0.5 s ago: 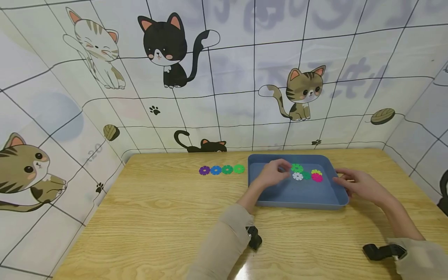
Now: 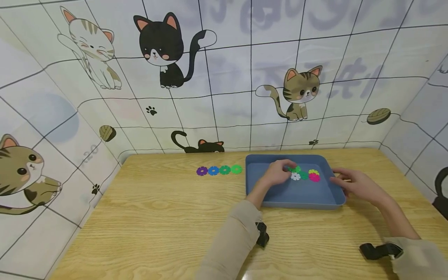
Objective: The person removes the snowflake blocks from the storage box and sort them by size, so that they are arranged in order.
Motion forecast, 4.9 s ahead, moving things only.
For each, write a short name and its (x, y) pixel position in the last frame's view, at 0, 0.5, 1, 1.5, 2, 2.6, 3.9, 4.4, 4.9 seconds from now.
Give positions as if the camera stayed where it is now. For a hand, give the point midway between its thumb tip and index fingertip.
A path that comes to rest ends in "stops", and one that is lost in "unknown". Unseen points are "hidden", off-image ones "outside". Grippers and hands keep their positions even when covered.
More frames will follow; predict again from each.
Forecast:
light green snowflake block: (295, 169) (290, 171) (285, 173) (281, 173) (270, 169) (239, 168) (189, 170) stops
left hand: (296, 170) (293, 170) (291, 174) (287, 171) (275, 166) (243, 164) (190, 167) stops

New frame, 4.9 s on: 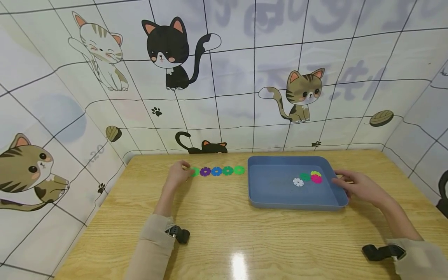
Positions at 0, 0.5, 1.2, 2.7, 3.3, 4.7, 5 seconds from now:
white snowflake block: (298, 182) (298, 182) (298, 182) (299, 182) (297, 183) (273, 170) (258, 167)
left hand: (194, 169) (207, 165) (248, 166) (300, 181) (300, 183) (277, 169) (261, 166)

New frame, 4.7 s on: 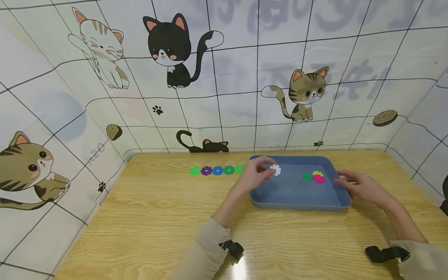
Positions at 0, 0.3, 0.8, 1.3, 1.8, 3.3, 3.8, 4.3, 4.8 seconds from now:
white snowflake block: (275, 170) (259, 167) (235, 165) (211, 163) (191, 164) (186, 172) stops
left hand: (279, 168) (263, 166) (237, 163) (212, 162) (192, 164) (185, 170) (185, 168) (196, 163) (214, 163)

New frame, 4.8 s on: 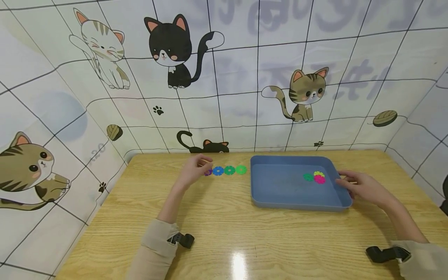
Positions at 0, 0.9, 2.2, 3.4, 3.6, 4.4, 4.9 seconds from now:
dark green snowflake block: (309, 177) (309, 177) (309, 177) (307, 178) (307, 180) (306, 179) (298, 176)
left hand: (215, 164) (254, 169) (304, 182) (310, 178) (310, 180) (307, 177) (298, 173)

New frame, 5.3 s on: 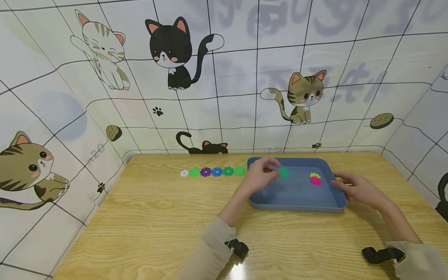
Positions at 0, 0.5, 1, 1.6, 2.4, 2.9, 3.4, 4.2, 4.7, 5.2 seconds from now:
dark green snowflake block: (283, 173) (262, 166) (234, 162) (204, 164) (177, 171) stops
left hand: (283, 170) (263, 164) (236, 160) (204, 164) (176, 171) (175, 172) (175, 173) (179, 167) (199, 166) (225, 168)

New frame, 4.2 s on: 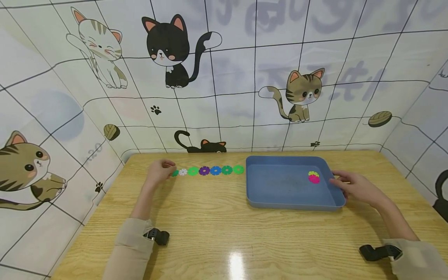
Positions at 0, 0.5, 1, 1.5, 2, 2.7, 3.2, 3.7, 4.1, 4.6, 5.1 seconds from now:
pink snowflake block: (314, 179) (314, 179) (314, 179) (314, 179) (314, 179) (314, 179) (314, 179) (314, 179) (315, 181) (311, 180) (302, 173)
left hand: (178, 167) (197, 165) (223, 167) (252, 171) (279, 177) (304, 181) (316, 180) (319, 179) (319, 182) (315, 178) (306, 172)

